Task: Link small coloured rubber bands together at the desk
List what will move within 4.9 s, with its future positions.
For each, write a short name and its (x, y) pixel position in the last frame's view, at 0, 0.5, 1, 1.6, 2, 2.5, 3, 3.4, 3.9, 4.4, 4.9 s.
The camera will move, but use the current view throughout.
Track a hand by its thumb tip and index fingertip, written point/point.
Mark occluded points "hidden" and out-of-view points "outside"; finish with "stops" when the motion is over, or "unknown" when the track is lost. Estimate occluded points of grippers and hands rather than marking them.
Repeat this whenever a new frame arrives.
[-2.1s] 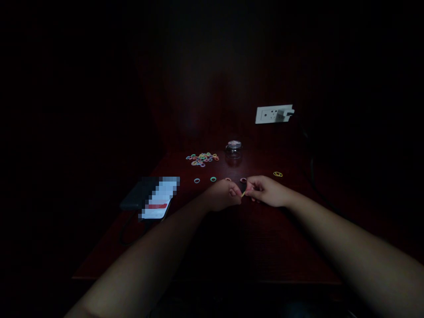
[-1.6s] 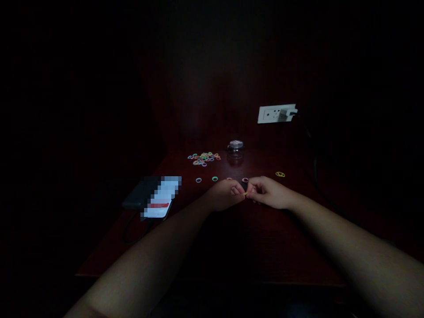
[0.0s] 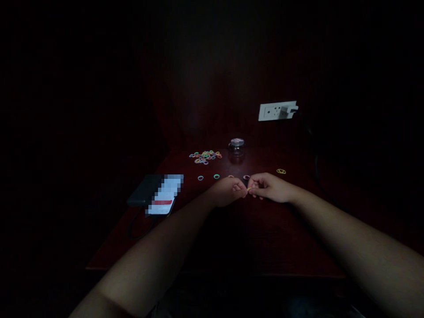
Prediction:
left hand: (247, 194)/(246, 194) (247, 195)/(244, 194) (247, 192)/(243, 190) (246, 190)/(243, 190) (246, 187)/(245, 189) (250, 189)/(247, 189) (242, 186)/(242, 190) (242, 187)/(240, 190) (242, 191)/(242, 193) (246, 193)/(245, 194) (245, 194)/(241, 195)
right hand: (248, 192)/(249, 192) (247, 192)/(250, 193) (247, 191)/(249, 193) (247, 187)/(248, 190) (254, 185)/(253, 187) (257, 183)/(259, 189) (256, 182)/(260, 191) (257, 184)/(260, 192) (257, 185)/(260, 194) (258, 188)/(259, 193) (257, 192)/(259, 195)

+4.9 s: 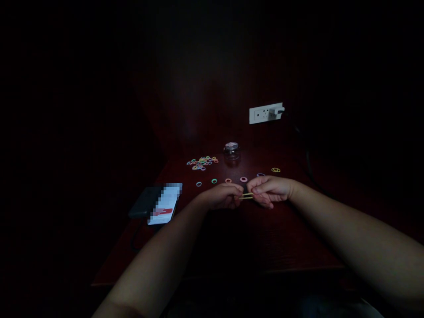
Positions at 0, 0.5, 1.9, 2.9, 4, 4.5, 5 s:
yellow rubber band: (247, 196) (246, 195) (246, 187) (246, 189) stops
left hand: (242, 196)/(238, 197) (242, 192)/(239, 195) (247, 191)/(245, 189) stops
right hand: (253, 193)/(256, 195) (252, 187)/(258, 195) (250, 187)/(249, 186) (248, 191)/(249, 191) (248, 193)/(251, 194) stops

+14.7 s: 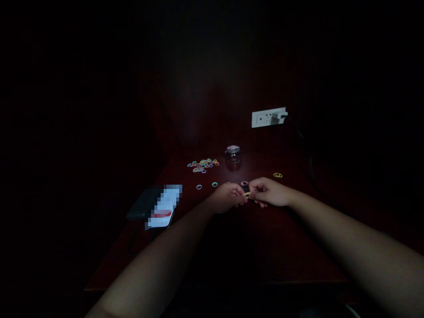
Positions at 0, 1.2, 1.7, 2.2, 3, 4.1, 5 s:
left hand: (247, 200)/(244, 199) (248, 203)/(245, 198) (248, 199)/(245, 196) (247, 195)/(245, 193) (248, 194)/(245, 192) (248, 199)/(245, 195) (248, 197)/(242, 189)
right hand: (248, 196)/(254, 197) (247, 196)/(250, 198) (247, 197)/(252, 200) (248, 199)/(254, 201) (247, 198)/(252, 200) (247, 198)/(254, 200) (248, 196)/(247, 192)

